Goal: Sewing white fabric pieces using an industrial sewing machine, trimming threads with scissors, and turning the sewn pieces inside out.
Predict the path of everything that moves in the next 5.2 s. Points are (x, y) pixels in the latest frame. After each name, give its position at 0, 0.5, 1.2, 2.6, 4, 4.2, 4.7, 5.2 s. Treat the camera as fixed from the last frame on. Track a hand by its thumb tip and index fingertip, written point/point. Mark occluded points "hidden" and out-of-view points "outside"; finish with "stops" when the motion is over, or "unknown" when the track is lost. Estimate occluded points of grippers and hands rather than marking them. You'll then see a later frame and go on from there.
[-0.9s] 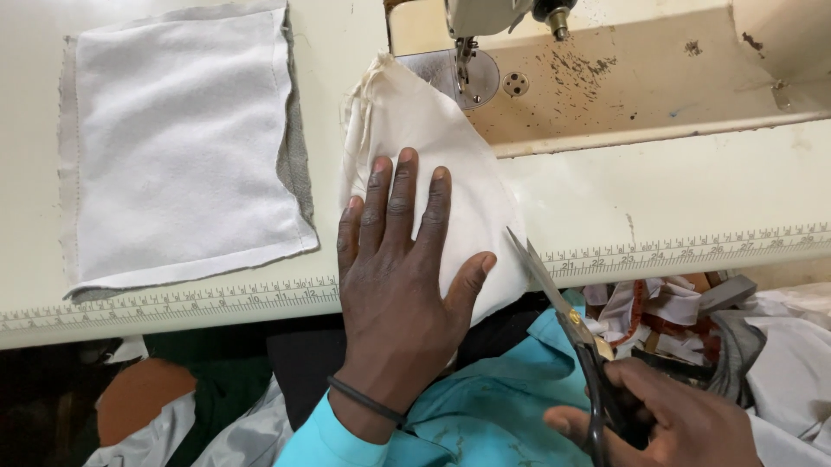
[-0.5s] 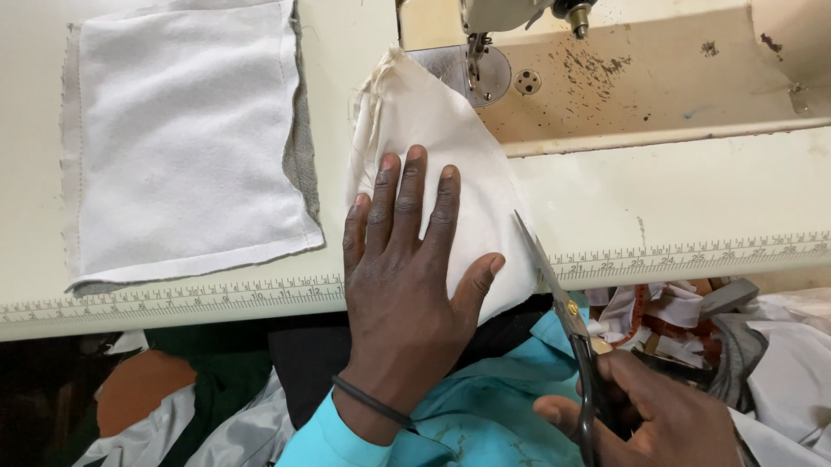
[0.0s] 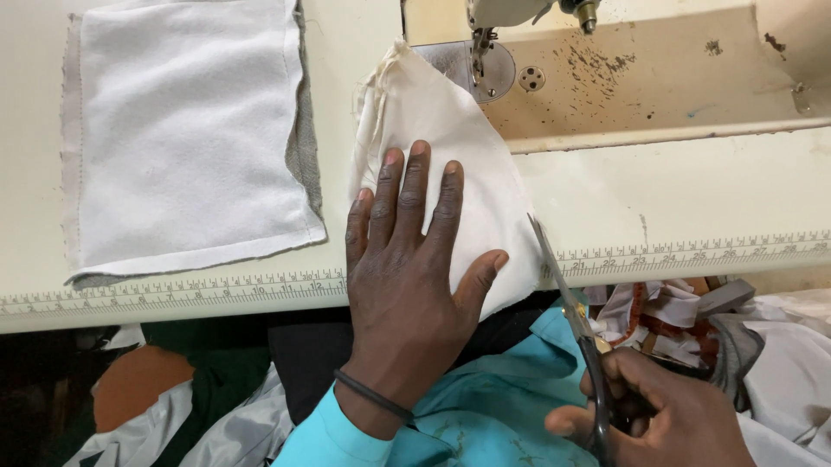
black-handled scissors: (579, 318) (571, 288) (569, 290) (573, 282) (571, 275) (562, 273) (560, 271) (561, 262)
cream-white tapered fabric piece: (445, 185) (436, 183) (436, 183) (436, 209) (436, 219) (435, 222) (428, 224) (434, 228)
left hand: (505, 251)/(457, 165) (502, 253)/(454, 167) (508, 237)/(467, 150) (511, 273)/(477, 180) (493, 295)/(485, 208) (488, 300)/(486, 216) (490, 240)/(474, 226) (496, 233)/(459, 160)
right hand: (547, 410)/(598, 408) (546, 364)/(599, 384) (537, 371)/(613, 386) (546, 365)/(618, 382) (557, 357)/(627, 375) (542, 353)/(632, 373) (539, 347)/(618, 375) (527, 342)/(626, 364)

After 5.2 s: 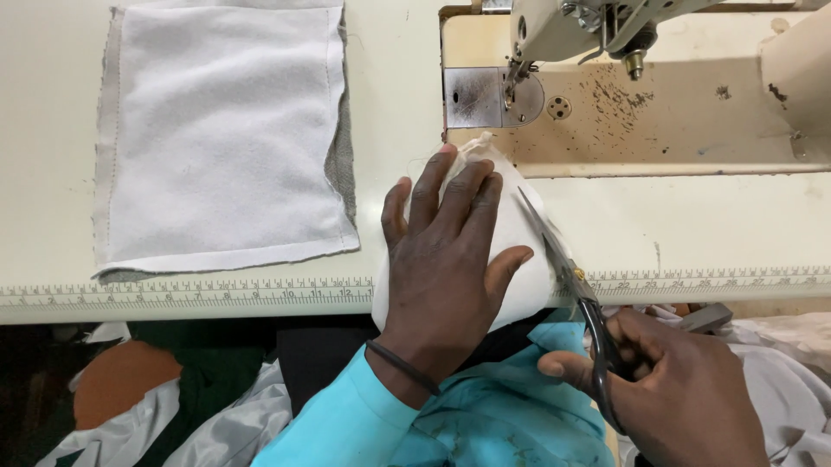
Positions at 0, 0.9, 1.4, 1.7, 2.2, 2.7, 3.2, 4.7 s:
black-handled scissors: (579, 282) (575, 279) (574, 271) (572, 266) (567, 254) (561, 246) (564, 242) (561, 215)
cream-white tapered fabric piece: (467, 243) (465, 257) (465, 259) (464, 260) (463, 260) (463, 258) (462, 258) (470, 256)
left hand: (526, 251)/(497, 181) (527, 280)/(509, 205) (527, 285)/(511, 208) (527, 284)/(510, 208) (526, 285)/(511, 209) (527, 283)/(509, 211) (525, 282)/(509, 210) (526, 276)/(509, 209)
right hand: (544, 356)/(639, 381) (547, 351)/(638, 376) (548, 349)/(641, 365) (550, 340)/(637, 361) (543, 328)/(643, 344) (539, 322)/(638, 332) (542, 318)/(646, 324) (543, 281)/(632, 306)

